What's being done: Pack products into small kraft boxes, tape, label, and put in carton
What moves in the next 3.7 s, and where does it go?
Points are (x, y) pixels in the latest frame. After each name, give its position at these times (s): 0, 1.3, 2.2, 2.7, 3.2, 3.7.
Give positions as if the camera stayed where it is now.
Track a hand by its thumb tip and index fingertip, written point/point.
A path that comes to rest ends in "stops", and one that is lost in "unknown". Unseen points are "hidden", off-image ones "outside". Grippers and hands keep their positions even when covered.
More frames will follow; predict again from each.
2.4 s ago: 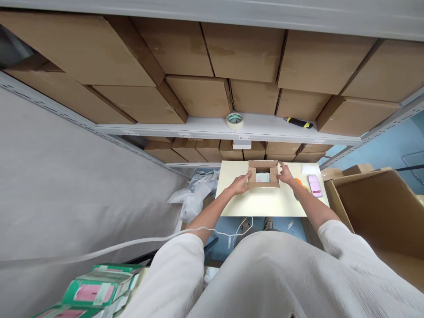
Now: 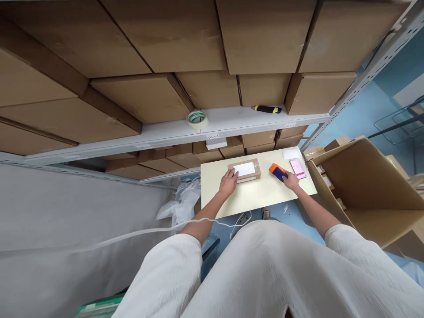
orange and blue tape dispenser: (278, 172) (244, 162) (243, 163) (241, 165) stops
left hand: (236, 178)/(239, 173) (233, 177)/(238, 172) (236, 167)/(231, 163) (228, 169)/(218, 163) unknown
right hand: (282, 176)/(282, 173) (252, 170)/(251, 162) (252, 170)/(251, 163) (253, 168)/(250, 162) stops

